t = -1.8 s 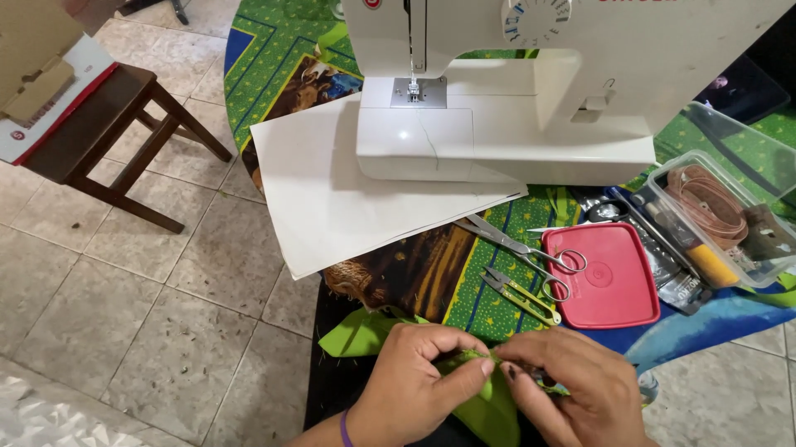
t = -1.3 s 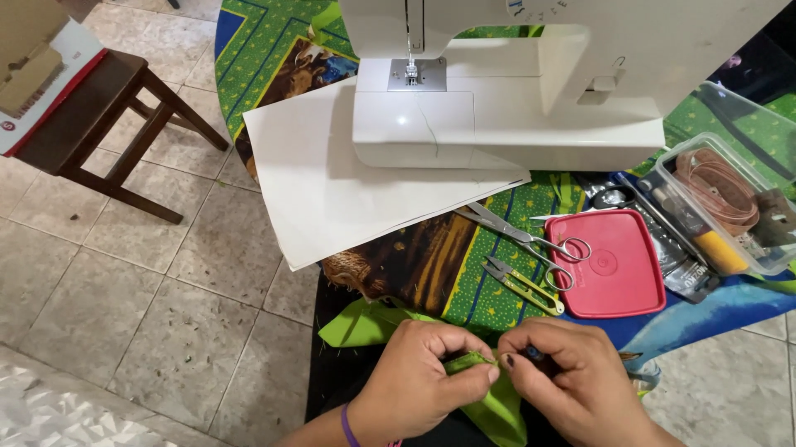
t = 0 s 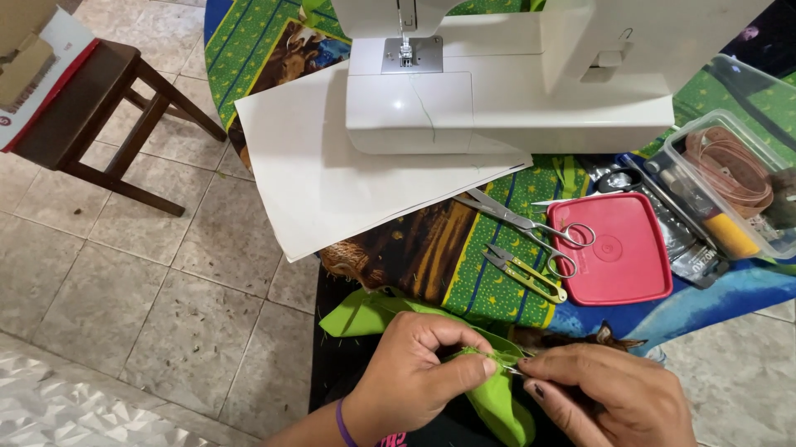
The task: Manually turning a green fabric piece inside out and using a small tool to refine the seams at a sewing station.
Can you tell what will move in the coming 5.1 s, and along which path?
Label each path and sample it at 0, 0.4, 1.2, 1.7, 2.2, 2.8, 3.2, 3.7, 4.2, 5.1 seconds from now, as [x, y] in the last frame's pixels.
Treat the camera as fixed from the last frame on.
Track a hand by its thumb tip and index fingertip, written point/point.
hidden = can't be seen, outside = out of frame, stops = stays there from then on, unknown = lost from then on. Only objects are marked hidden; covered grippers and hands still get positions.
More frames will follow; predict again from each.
lime green fabric piece: [493, 390] [492, 390] [489, 389] [489, 389] [490, 387] [491, 386] [495, 387] [491, 379] [463, 343] [450, 348]
small blue-handled seam ripper: [527, 374] [524, 371] [524, 372] [523, 372] [521, 369] [521, 368] [543, 355] [545, 349] [467, 231] [467, 231]
left hand: [491, 360]/[490, 364] [488, 360]/[490, 366] [489, 356]/[494, 374] [489, 353]/[492, 374] [487, 354]/[491, 369] [488, 354]/[490, 369] [488, 364]/[494, 363] [487, 350]/[491, 347] [450, 323]/[458, 314] [439, 324]/[443, 319]
right hand: [530, 383]/[525, 365] [530, 380]/[522, 363] [535, 375]/[515, 364] [533, 379]/[517, 367] [529, 372]/[518, 359] [529, 374]/[517, 360] [512, 373]/[508, 344] [514, 359]/[515, 344] [482, 325]/[470, 281] [483, 341]/[468, 326]

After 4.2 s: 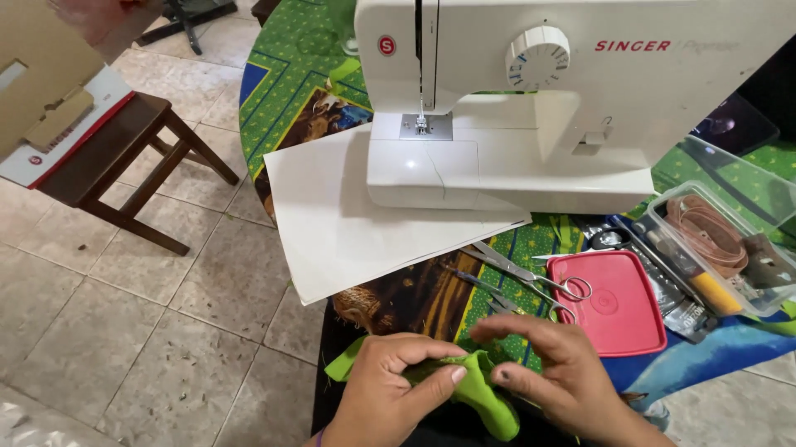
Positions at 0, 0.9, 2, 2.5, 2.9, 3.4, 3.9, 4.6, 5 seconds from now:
lime green fabric piece: [476, 386] [465, 390] [440, 386] [388, 318] [397, 205] [427, 196] [430, 197] [431, 205] [431, 211]
left hand: [464, 366]/[470, 358] [454, 366]/[457, 362] [438, 344]/[443, 341] [387, 250]/[394, 258] [388, 149]/[389, 139] [413, 162]/[418, 151] [408, 164]/[422, 140] stops
right hand: [493, 370]/[480, 328] [495, 384]/[481, 370] [471, 356]/[471, 358] [424, 282]/[423, 281] [420, 181]/[417, 174] [428, 149]/[427, 144] [433, 149]/[431, 144] [452, 109]/[451, 125] [450, 106]/[446, 124]

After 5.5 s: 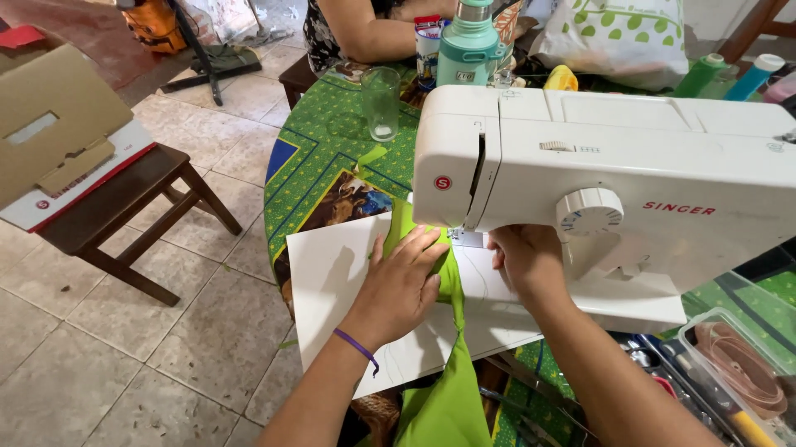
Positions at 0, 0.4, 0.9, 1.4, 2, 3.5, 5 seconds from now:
left hand: [433, 278]/[446, 247] [433, 272]/[439, 237] [446, 270]/[443, 231] [450, 266]/[443, 234] [441, 267]/[444, 235] [445, 258]/[445, 237] [453, 254]/[441, 240]
right hand: [491, 233]/[484, 252] [455, 315]/[455, 332] [470, 313]/[474, 315] [471, 320]/[484, 326] [471, 324]/[480, 327] [476, 318]/[481, 316] [494, 231]/[500, 256]

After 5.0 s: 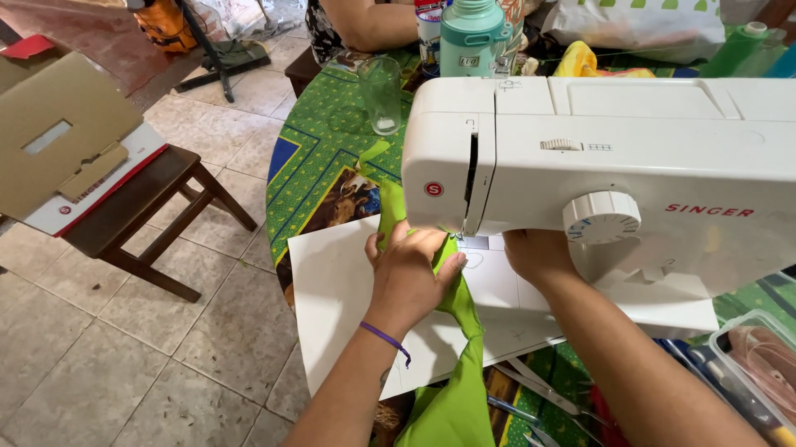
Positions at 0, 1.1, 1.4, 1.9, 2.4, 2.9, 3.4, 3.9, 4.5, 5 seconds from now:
left hand: [456, 256]/[444, 240] [459, 257]/[444, 251] [459, 257]/[443, 251] [460, 258]/[441, 254] [461, 257]/[438, 257] [452, 253]/[434, 261] [441, 248]/[434, 258] [442, 244]/[448, 241] [441, 245]/[446, 242] [440, 245]/[443, 247]
right hand: [501, 229]/[508, 257] [462, 319]/[499, 341] [473, 323]/[492, 338] [487, 323]/[490, 325] [486, 318]/[491, 325] [476, 315]/[480, 315] [476, 310]/[481, 311] [471, 307]/[476, 306] [471, 306]/[477, 308] [469, 307]/[484, 319]

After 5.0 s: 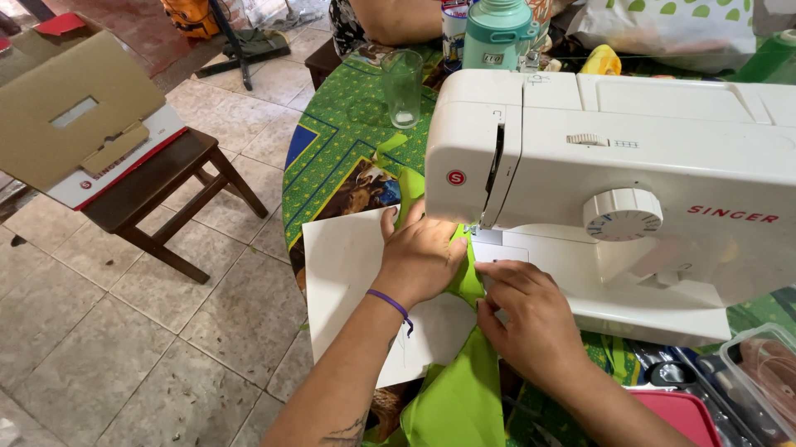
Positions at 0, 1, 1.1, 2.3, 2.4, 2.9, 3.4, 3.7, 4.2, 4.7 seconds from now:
lime green fabric piece: [474, 335] [474, 336] [475, 336] [475, 333] [475, 334] [470, 329] [466, 330] [465, 327] [462, 325] [459, 325]
left hand: [456, 237]/[458, 241] [459, 245]/[444, 254] [461, 245]/[448, 250] [447, 252]/[439, 249] [455, 269]/[469, 242] [443, 275]/[463, 256] [449, 272]/[465, 249] [452, 271]/[464, 244] [454, 281]/[473, 261] [456, 274]/[466, 256]
right hand: [482, 300]/[496, 312] [487, 298]/[494, 309] [487, 299]/[492, 305] [481, 295]/[490, 299] [481, 293]/[490, 296] [480, 285]/[491, 292] [476, 272]/[492, 291] [475, 268]/[492, 287] [476, 265]/[492, 281] [474, 259]/[489, 276]

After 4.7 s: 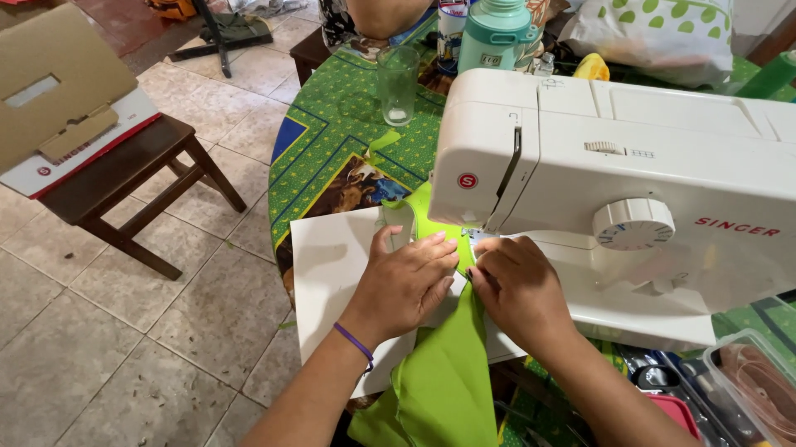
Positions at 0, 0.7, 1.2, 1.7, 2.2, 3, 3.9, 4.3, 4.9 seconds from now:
left hand: [453, 277]/[463, 259] [451, 272]/[458, 252] [454, 275]/[453, 247] [453, 273]/[448, 240] [446, 282]/[464, 250] [447, 282]/[462, 245] stops
right hand: [472, 262]/[486, 280] [471, 258]/[486, 272] [471, 257]/[479, 261] [471, 257]/[472, 261] [468, 259]/[469, 255] [539, 310]/[535, 293] [630, 306]/[639, 295] [573, 325]/[591, 296] [520, 207]/[518, 202]

